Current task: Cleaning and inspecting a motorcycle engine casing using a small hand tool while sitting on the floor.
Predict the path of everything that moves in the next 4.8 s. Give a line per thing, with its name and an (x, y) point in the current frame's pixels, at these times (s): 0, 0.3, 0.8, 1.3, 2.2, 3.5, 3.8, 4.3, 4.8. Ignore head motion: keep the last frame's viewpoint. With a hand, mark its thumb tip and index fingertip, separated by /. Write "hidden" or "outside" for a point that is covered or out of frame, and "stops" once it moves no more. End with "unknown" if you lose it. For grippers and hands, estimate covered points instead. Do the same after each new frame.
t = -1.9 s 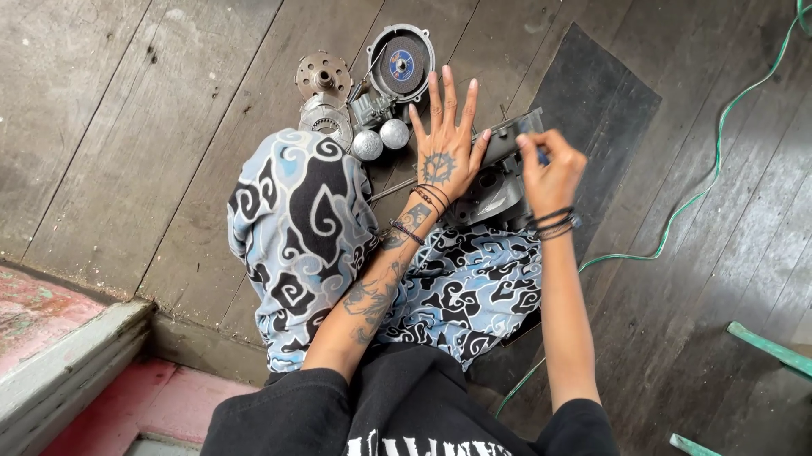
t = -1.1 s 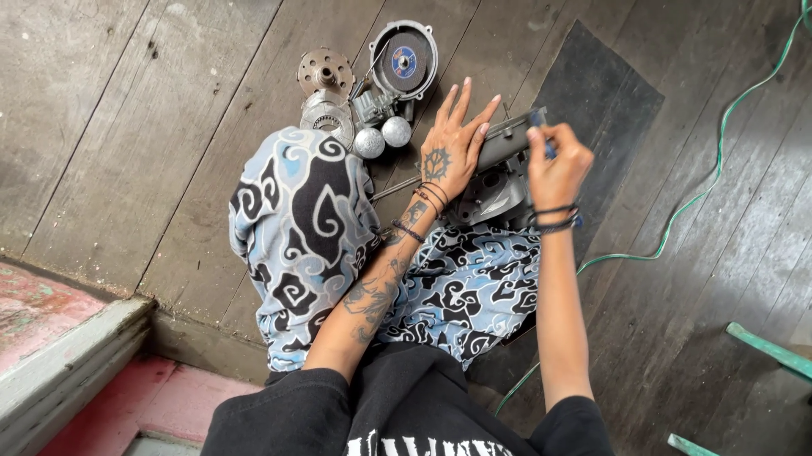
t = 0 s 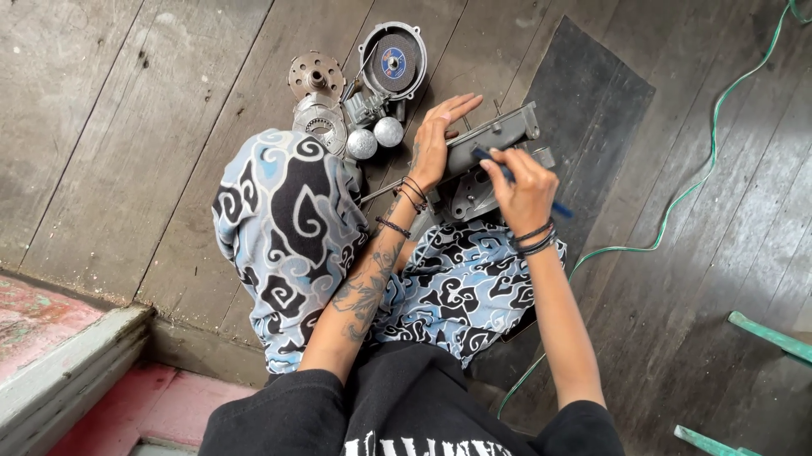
grey metal engine casing: (485, 167) (484, 172) (476, 168) (491, 165) (524, 169) (505, 165) (515, 170) (511, 163) (500, 165)
small blue-handled brush: (518, 181) (550, 154) (520, 176) (488, 209) (441, 237) hidden (444, 225) (449, 216) (452, 214)
left hand: (448, 112)/(480, 97) (454, 112)/(489, 104) (445, 100)/(490, 99) (439, 95)/(491, 98) (483, 138)/(495, 127) (482, 135)/(482, 128) (484, 140)/(483, 135) (480, 137)/(476, 141) (473, 140)/(468, 137)
right hand: (481, 162)/(493, 160) (502, 144)/(512, 140) (474, 151)/(485, 151) (441, 183)/(452, 182) (479, 197)/(483, 191) (481, 179)/(488, 168) (494, 176)/(503, 163) (502, 170)/(512, 157) (500, 167)/(512, 155)

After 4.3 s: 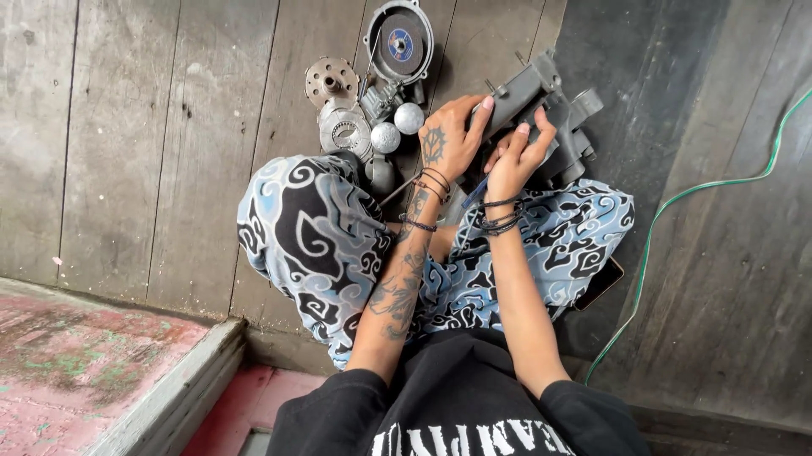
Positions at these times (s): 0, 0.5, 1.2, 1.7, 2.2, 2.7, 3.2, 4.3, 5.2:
grey metal engine casing: (533, 120) (521, 125) (520, 128) (526, 123) (539, 126) (541, 134) stops
small blue-handled brush: (480, 190) (486, 185) (463, 213) (462, 211) (453, 212) (435, 225) (439, 222) hidden (518, 203)
left hand: (487, 101)/(489, 103) (481, 106)/(480, 101) (490, 105)/(488, 101) (490, 105)/(489, 102) (487, 108)/(482, 105) (480, 109)/(480, 110) (477, 112)/(478, 110) stops
right hand: (531, 127)/(542, 108) (532, 123)/(544, 104) (497, 158)/(503, 141) (500, 154)/(506, 136) (492, 156)/(502, 138) (467, 188)/(471, 172) (466, 191)/(470, 171) (455, 190)/(467, 170) (511, 192)/(510, 173)

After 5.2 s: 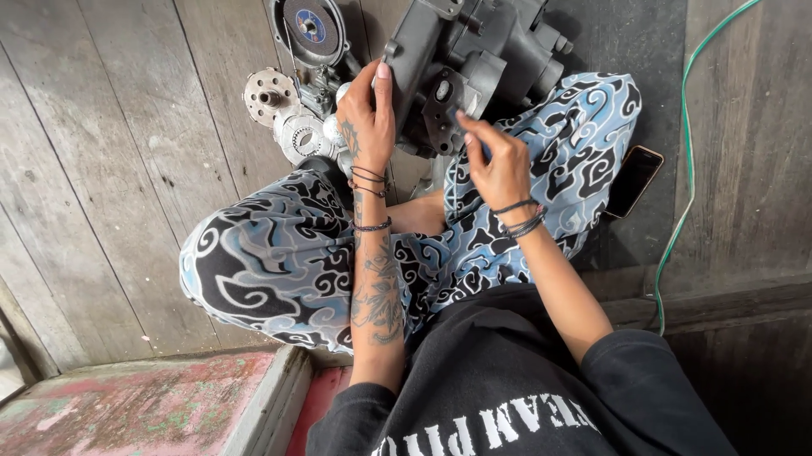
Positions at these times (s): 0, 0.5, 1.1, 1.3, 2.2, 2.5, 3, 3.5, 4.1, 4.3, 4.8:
grey metal engine casing: (469, 63) (472, 62) (468, 61) (467, 66) (449, 63) (450, 64) (449, 66) stops
small blue-handled brush: (482, 146) (503, 130) (498, 160) (498, 161) (477, 166) (481, 169) (485, 164) (485, 168) (487, 162) (486, 165) (486, 169)
right hand: (470, 136)/(460, 116) (492, 113)/(476, 97) (484, 144)/(470, 133) (484, 142)/(470, 128) (477, 162)/(461, 147) (476, 164)/(463, 148) (475, 155)/(461, 137) stops

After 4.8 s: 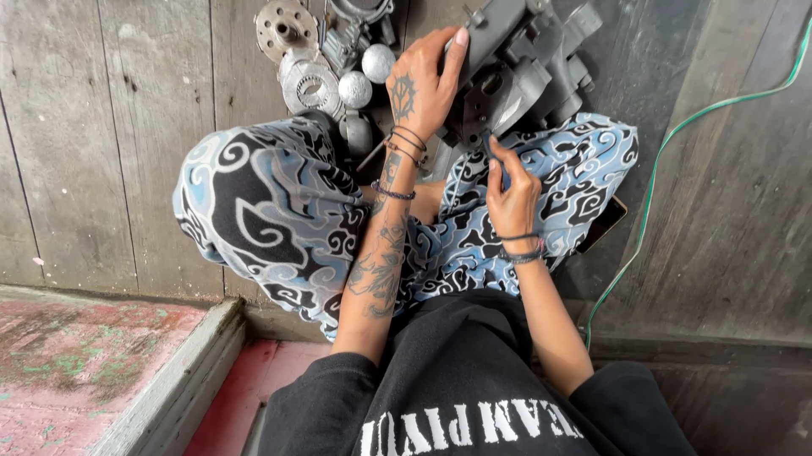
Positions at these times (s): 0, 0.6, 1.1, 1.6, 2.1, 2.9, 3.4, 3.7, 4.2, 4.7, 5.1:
grey metal engine casing: (515, 68) (513, 66) (512, 66) (513, 65) (509, 70) (502, 69) (499, 67) (499, 67) (503, 70) (503, 67) (499, 63)
small blue-handled brush: (504, 175) (501, 184) (490, 173) (492, 181) (512, 132) (490, 150) (549, 117) (541, 147) (566, 122) (570, 89) (574, 71)
right hand: (496, 163)/(494, 142) (492, 175)/(483, 155) (481, 163)/(475, 144) (484, 172)/(477, 154) (512, 147)/(518, 124) (498, 142)/(480, 154) (550, 129)/(558, 107) (535, 148)/(532, 132) (554, 123)/(553, 107) (518, 100)/(557, 95) (512, 78)/(548, 79)

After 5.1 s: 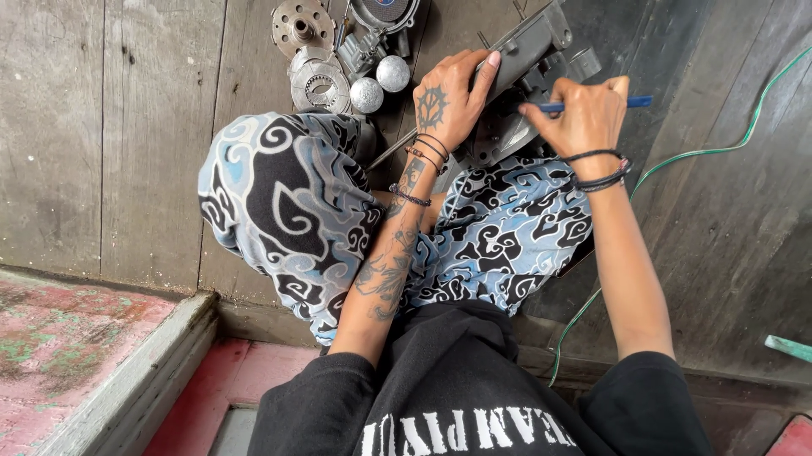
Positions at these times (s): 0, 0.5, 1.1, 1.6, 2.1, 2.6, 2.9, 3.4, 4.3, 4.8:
small blue-handled brush: (581, 106) (567, 107) (570, 107) (555, 125) (582, 126) (590, 129) (560, 124) (577, 133) (560, 135) (568, 119)
right hand: (524, 105)/(556, 110) (511, 113)/(537, 114) (513, 106)/(546, 111) (504, 126)/(531, 130) (523, 110)/(555, 124) (559, 107)/(586, 122) (551, 117)/(549, 108) (567, 125)/(564, 122) (550, 131)/(547, 124) (561, 115)/(560, 109)

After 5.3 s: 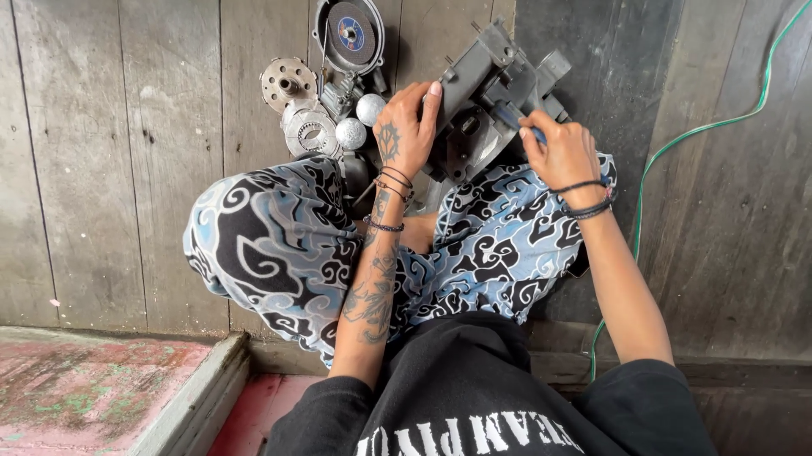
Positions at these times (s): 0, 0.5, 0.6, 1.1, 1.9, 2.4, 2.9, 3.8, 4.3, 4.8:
small blue-handled brush: (538, 134) (547, 138) (545, 134) (536, 150) (529, 153) (547, 139) (541, 129) (546, 117) (543, 118) (540, 143)
right hand: (529, 133)/(525, 127) (541, 136)/(538, 129) (541, 132)/(537, 126) (527, 148)/(524, 140) (522, 151)/(519, 142) (542, 139)/(540, 132) (538, 129)/(536, 120) (538, 107)/(528, 106) (532, 106)/(524, 106) (524, 137)/(518, 133)

